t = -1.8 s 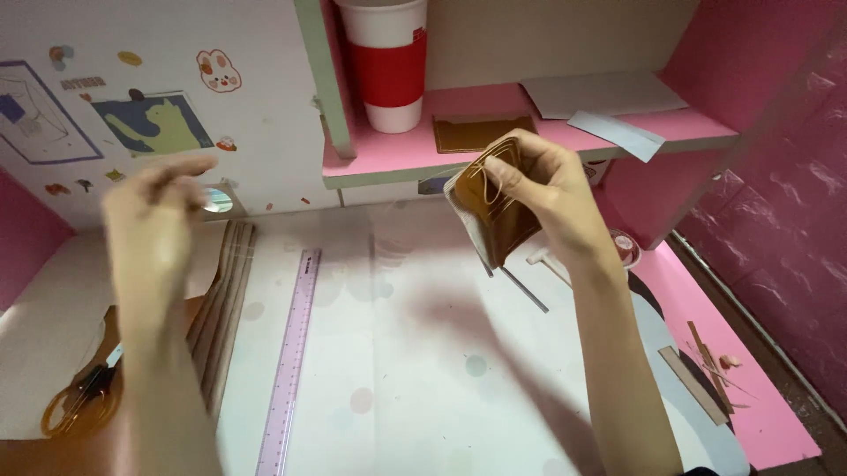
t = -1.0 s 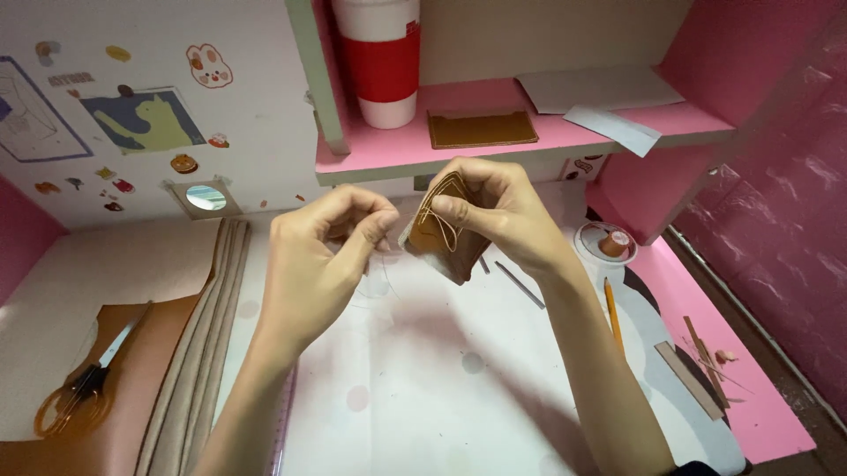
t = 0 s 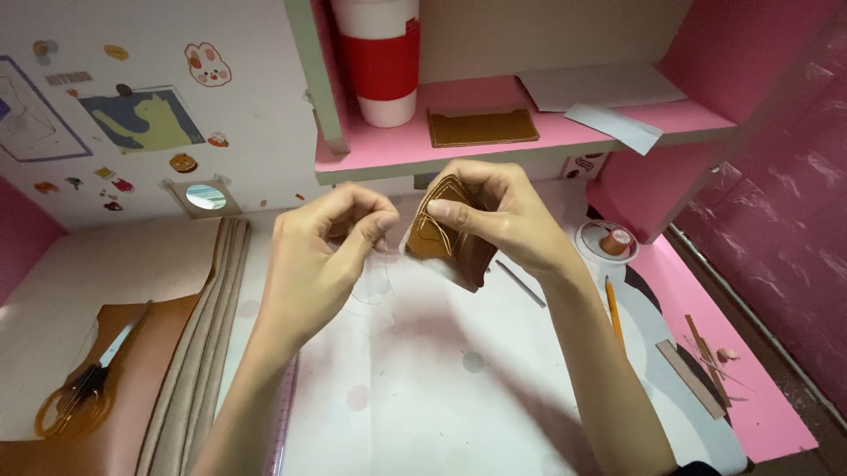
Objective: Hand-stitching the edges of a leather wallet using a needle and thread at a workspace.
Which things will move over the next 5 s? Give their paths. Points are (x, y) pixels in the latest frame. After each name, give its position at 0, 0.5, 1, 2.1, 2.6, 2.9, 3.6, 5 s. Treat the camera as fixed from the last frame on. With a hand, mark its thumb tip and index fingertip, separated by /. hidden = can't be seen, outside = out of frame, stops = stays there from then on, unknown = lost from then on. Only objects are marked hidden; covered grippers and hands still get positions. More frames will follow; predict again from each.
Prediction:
brown leather wallet: (450, 237) (450, 240) (443, 248) (440, 254) (430, 240) (427, 238) (429, 231) (424, 238)
sewing needle with thread: (398, 219) (404, 224) (400, 235) (423, 236) (385, 209) (397, 211) (378, 202) (375, 200)
left hand: (387, 216)/(390, 234) (387, 222)/(395, 238) (391, 234)/(392, 246) (423, 238)/(413, 242) (372, 209)/(365, 226) (402, 230)/(395, 233) (374, 204)/(371, 201) (363, 182)/(363, 197)
right hand: (428, 207)/(430, 211) (425, 213)/(427, 218) (413, 225)/(422, 234) (409, 223)/(429, 235) (409, 215)/(407, 212) (409, 209)/(408, 213) (412, 194)/(415, 198) (404, 213)/(406, 212)

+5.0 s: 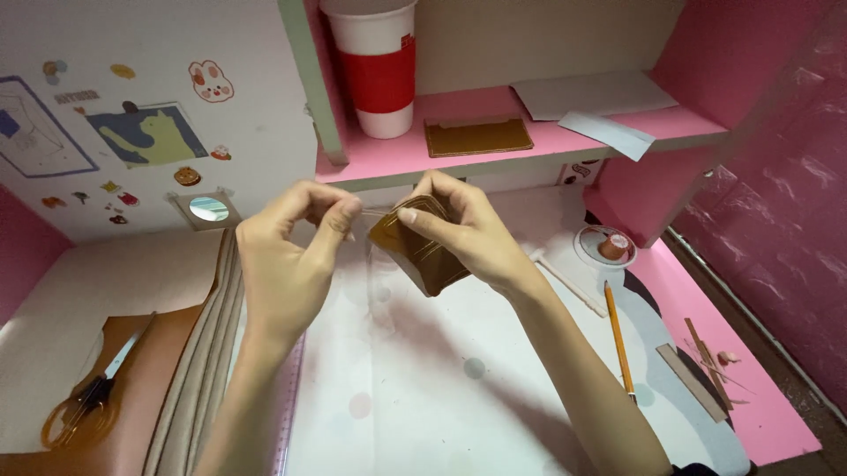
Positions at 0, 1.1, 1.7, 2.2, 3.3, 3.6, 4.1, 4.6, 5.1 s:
brown leather wallet: (421, 246) (420, 251) (500, 176) (441, 212) (416, 254) (417, 248) (416, 248) (415, 253) (416, 258)
sewing needle with thread: (372, 210) (385, 209) (136, 168) (290, 201) (361, 202) (380, 216) (358, 203) (356, 207) (350, 201)
left hand: (360, 192)/(361, 207) (366, 201)/(375, 204) (108, 162)/(132, 183) (275, 199)/(299, 196) (347, 194)/(359, 211) (380, 206)/(385, 213) (343, 189)/(361, 206) (343, 198)/(348, 199) (337, 195)/(337, 196)
right hand: (401, 222)/(404, 220) (399, 221)/(402, 222) (501, 136)/(506, 137) (439, 199)/(429, 195) (398, 221)/(395, 223) (399, 218)/(397, 214) (402, 215)/(397, 214) (398, 222)/(394, 222) (398, 223)/(396, 221)

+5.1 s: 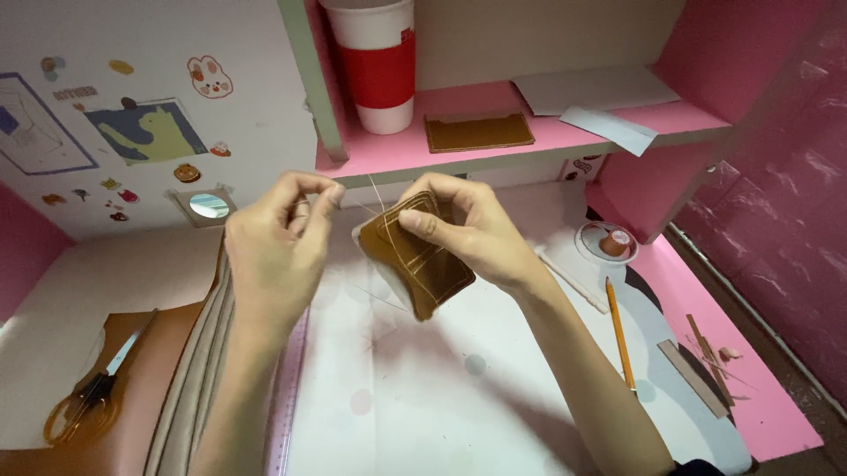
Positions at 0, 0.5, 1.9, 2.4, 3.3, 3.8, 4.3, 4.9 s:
brown leather wallet: (416, 254) (422, 240) (436, 219) (419, 241) (417, 244) (401, 235) (400, 242) (426, 223)
sewing needle with thread: (349, 197) (384, 205) (391, 248) (391, 215) (377, 197) (379, 196) (362, 194) (183, 151)
left hand: (336, 191)/(336, 192) (375, 214)/(377, 208) (384, 247)/(394, 262) (371, 211)/(385, 219) (359, 202)/(368, 217) (357, 200)/(365, 199) (360, 203)/(371, 208) (165, 158)/(181, 166)
right hand: (398, 220)/(395, 217) (402, 205)/(405, 192) (436, 172)/(441, 171) (408, 198)/(415, 193) (405, 204)/(408, 190) (383, 229)/(381, 218) (387, 223)/(376, 217) (418, 203)/(419, 201)

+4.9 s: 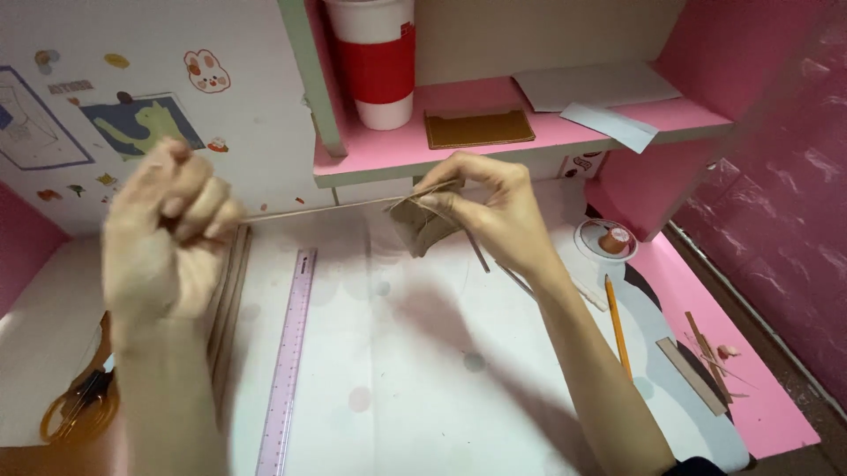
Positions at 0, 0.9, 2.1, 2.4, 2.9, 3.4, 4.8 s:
brown leather wallet: (426, 219) (512, 182) (444, 240) (443, 240) (445, 247) (437, 264) (497, 159)
sewing needle with thread: (180, 145) hidden (385, 216) (386, 216) (395, 224) (397, 244) (214, 211)
right hand: (418, 199)/(419, 197) (510, 142)/(511, 135) (421, 201)/(428, 205) (421, 203)/(428, 207) (413, 214)/(420, 216) (401, 234)/(406, 235) (494, 129)/(502, 122)

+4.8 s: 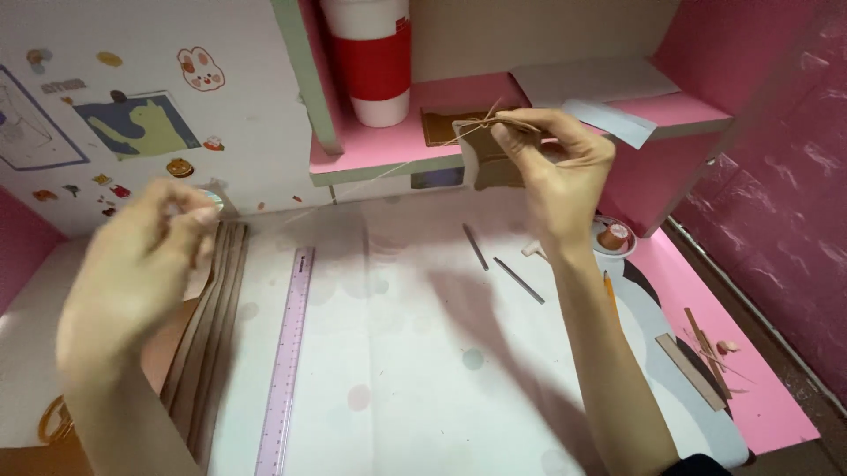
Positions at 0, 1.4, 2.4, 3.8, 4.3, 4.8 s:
brown leather wallet: (495, 155) (416, 235) (467, 186) (411, 224) (410, 223) (402, 235)
sewing needle with thread: (212, 209) (344, 193) (271, 205) (379, 193) (374, 201) (361, 196)
left hand: (205, 210)/(217, 222) (341, 191)/(339, 199) (253, 220)/(247, 234) (372, 203)/(370, 223) (365, 200)/(346, 209) (349, 193)/(352, 205)
right hand: (492, 125)/(500, 117) (393, 201)/(395, 196) (470, 134)/(479, 148) (399, 188)/(408, 187) (399, 200)/(384, 204) (395, 215)/(386, 216)

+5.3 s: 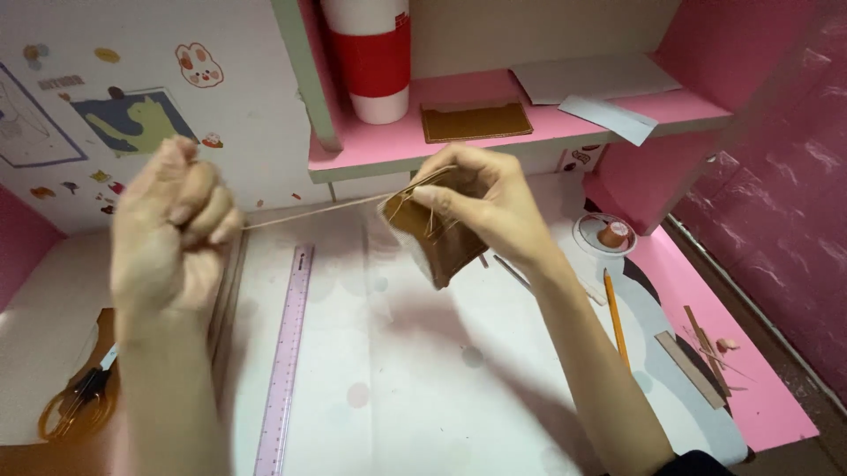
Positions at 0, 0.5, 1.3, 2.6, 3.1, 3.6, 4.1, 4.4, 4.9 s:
brown leather wallet: (434, 230) (506, 184) (440, 221) (425, 239) (429, 254) (420, 262) (431, 259) (442, 244) (508, 157)
sewing needle with thread: (188, 143) (76, 163) (298, 187) (374, 226) (381, 241) (377, 237) (398, 230) (364, 229) (213, 212)
left hand: (168, 145)/(193, 158) (56, 158)/(72, 171) (289, 182)/(298, 188) (357, 218)/(371, 234) (365, 239)/(369, 246) (358, 220)/(365, 219) (391, 230)/(387, 229) (347, 222)/(348, 230) (201, 210)/(209, 227)
right hand: (414, 195)/(422, 189) (500, 135)/(499, 131) (425, 191)/(427, 190) (397, 211)/(400, 219) (388, 229)/(393, 232) (383, 233)/(392, 239) (389, 222)/(404, 234) (401, 201)/(413, 208) (507, 114)/(517, 115)

